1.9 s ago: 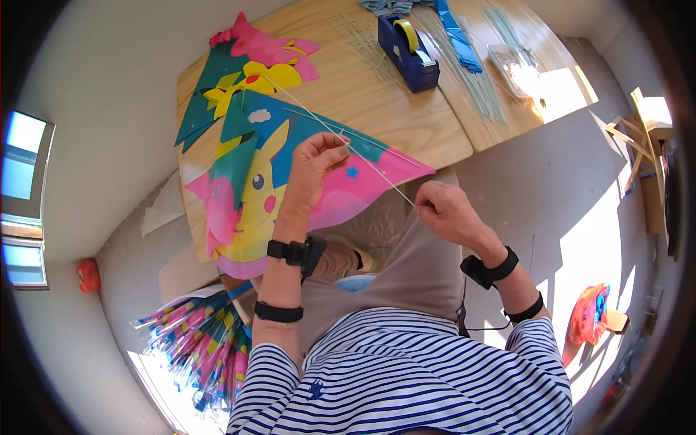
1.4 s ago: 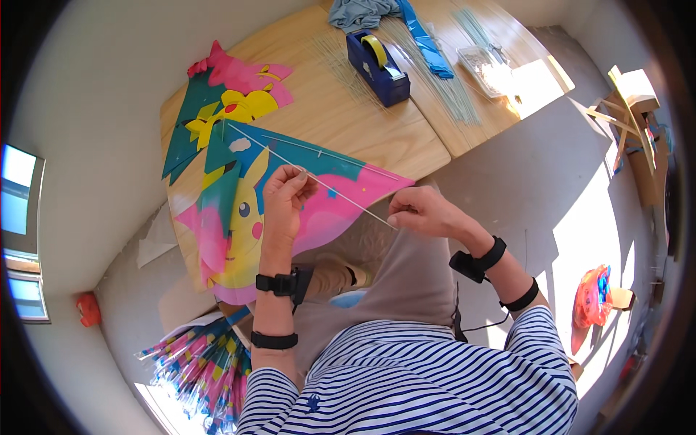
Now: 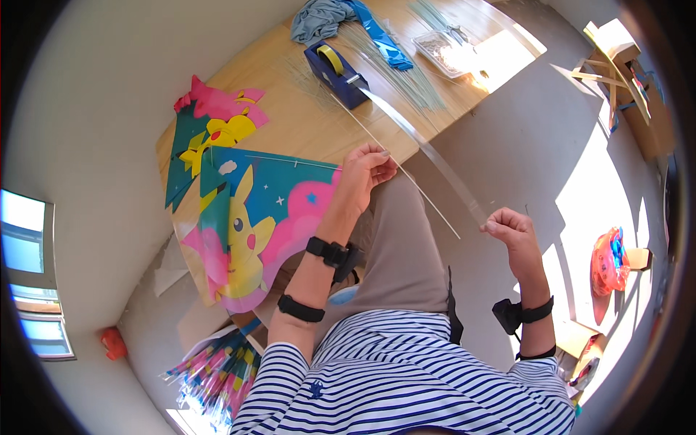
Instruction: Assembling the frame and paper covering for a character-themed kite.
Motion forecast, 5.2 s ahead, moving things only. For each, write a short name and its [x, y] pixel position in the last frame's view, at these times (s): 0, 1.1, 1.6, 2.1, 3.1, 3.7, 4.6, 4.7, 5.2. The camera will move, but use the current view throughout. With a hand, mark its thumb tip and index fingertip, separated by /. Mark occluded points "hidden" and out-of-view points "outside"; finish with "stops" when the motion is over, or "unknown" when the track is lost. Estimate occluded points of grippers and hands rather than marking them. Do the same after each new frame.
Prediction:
thin pale kite rod: [394, 161] [343, 133] hidden hidden hidden hidden hidden hidden hidden
long strip of clear tape: [431, 152] [425, 168] [422, 178] [417, 170] [411, 189] [340, 218] [275, 202] [271, 185] [284, 162]
left hand: [384, 153]/[384, 154] [337, 127]/[339, 128] [317, 96]/[314, 96] [348, 92]/[348, 95] [317, 107]/[315, 105] [221, 196]/[211, 194] [171, 197]/[168, 197] [167, 186]/[164, 187] [196, 158]/[192, 156]
right hand: [490, 225]/[489, 231] [475, 232]/[476, 233] [473, 238]/[473, 236] [467, 235]/[468, 235] [470, 244]/[470, 241] [452, 242]/[452, 238] [408, 197]/[410, 196] [392, 185]/[396, 185] [376, 173]/[383, 169]

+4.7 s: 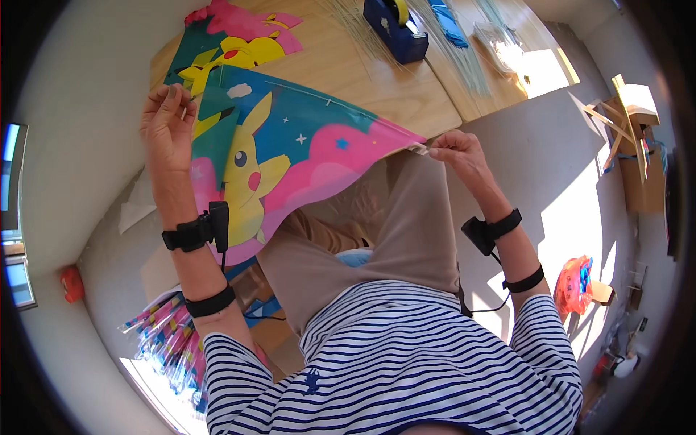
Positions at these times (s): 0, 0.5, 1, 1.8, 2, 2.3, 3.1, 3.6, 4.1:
long strip of clear tape: [313, 115] [317, 96] [318, 94] [318, 95] [318, 94] [319, 94] [322, 94] [328, 98] [329, 102]
left hand: [172, 91]/[167, 92] [208, 70]/[203, 69] [209, 62]/[202, 63] [210, 64]/[202, 65] [210, 64]/[203, 65] [212, 65]/[204, 64] [222, 67]/[215, 67] [238, 71]/[231, 71] [238, 71]/[233, 71]
right hand: [433, 153]/[435, 154] [413, 135]/[419, 134] [416, 126]/[418, 128] [413, 129]/[416, 133] [414, 127]/[417, 130] [414, 129]/[417, 132] [418, 135]/[423, 138] stops

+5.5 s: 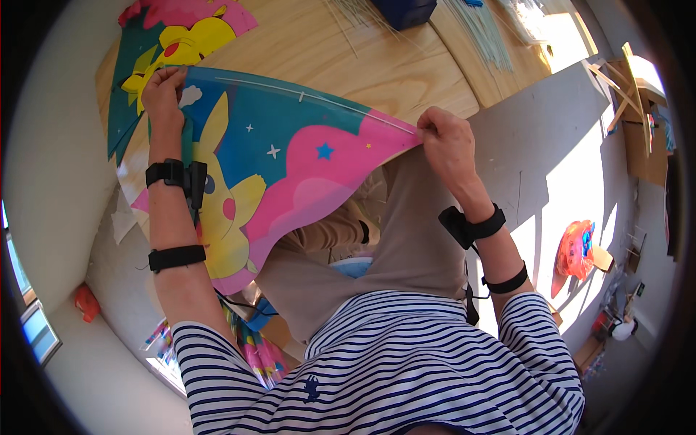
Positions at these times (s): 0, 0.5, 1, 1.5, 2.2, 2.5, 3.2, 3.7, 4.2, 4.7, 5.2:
left hand: [185, 68]/[178, 68] [186, 68]/[180, 69] [186, 68]/[179, 69] [187, 68]/[181, 68] [195, 69]/[190, 70] [195, 70]/[191, 70] [197, 70]/[191, 72] [196, 70]/[191, 72] [194, 67]/[188, 70] [189, 58]/[185, 57] [194, 53]/[196, 53]

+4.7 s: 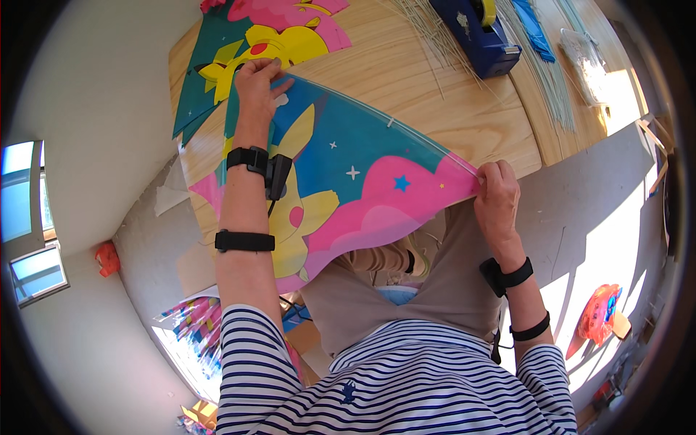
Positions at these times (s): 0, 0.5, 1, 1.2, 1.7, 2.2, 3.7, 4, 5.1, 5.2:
left hand: [278, 61]/[274, 59] [283, 57]/[285, 57] [284, 58]/[286, 57] [285, 59]/[287, 57] [286, 59]/[286, 59] [285, 60]/[284, 60] [284, 64]/[284, 64] [286, 64]/[283, 64] [253, 67]/[248, 67] [248, 68]/[244, 68]

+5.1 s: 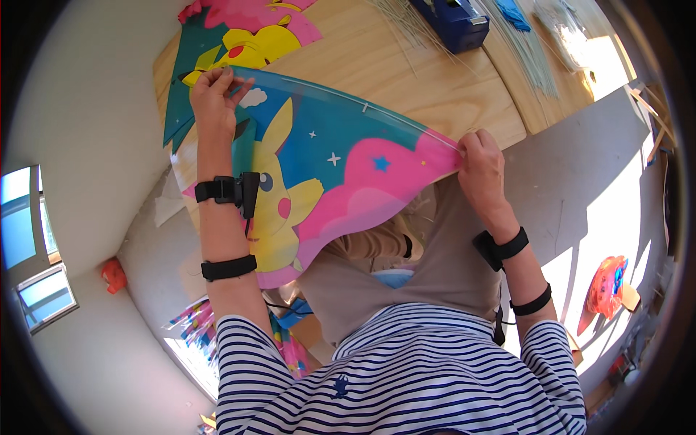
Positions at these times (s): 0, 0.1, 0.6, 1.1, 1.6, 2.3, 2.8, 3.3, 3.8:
long strip of clear tape: [353, 100] [350, 100] [339, 103] [357, 145] [427, 276] [439, 284] stops
left hand: [230, 69]/[225, 69] [224, 71]/[221, 71] [194, 91]/[193, 88] [172, 199]/[161, 202] [356, 401]/outside outside outside outside outside

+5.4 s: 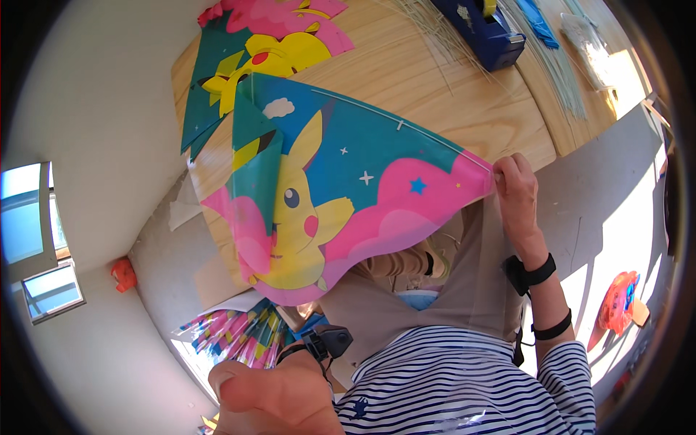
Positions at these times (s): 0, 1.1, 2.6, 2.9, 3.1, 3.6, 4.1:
left hand: outside [229, 227]/[181, 179] [313, 93]/[306, 90] stops

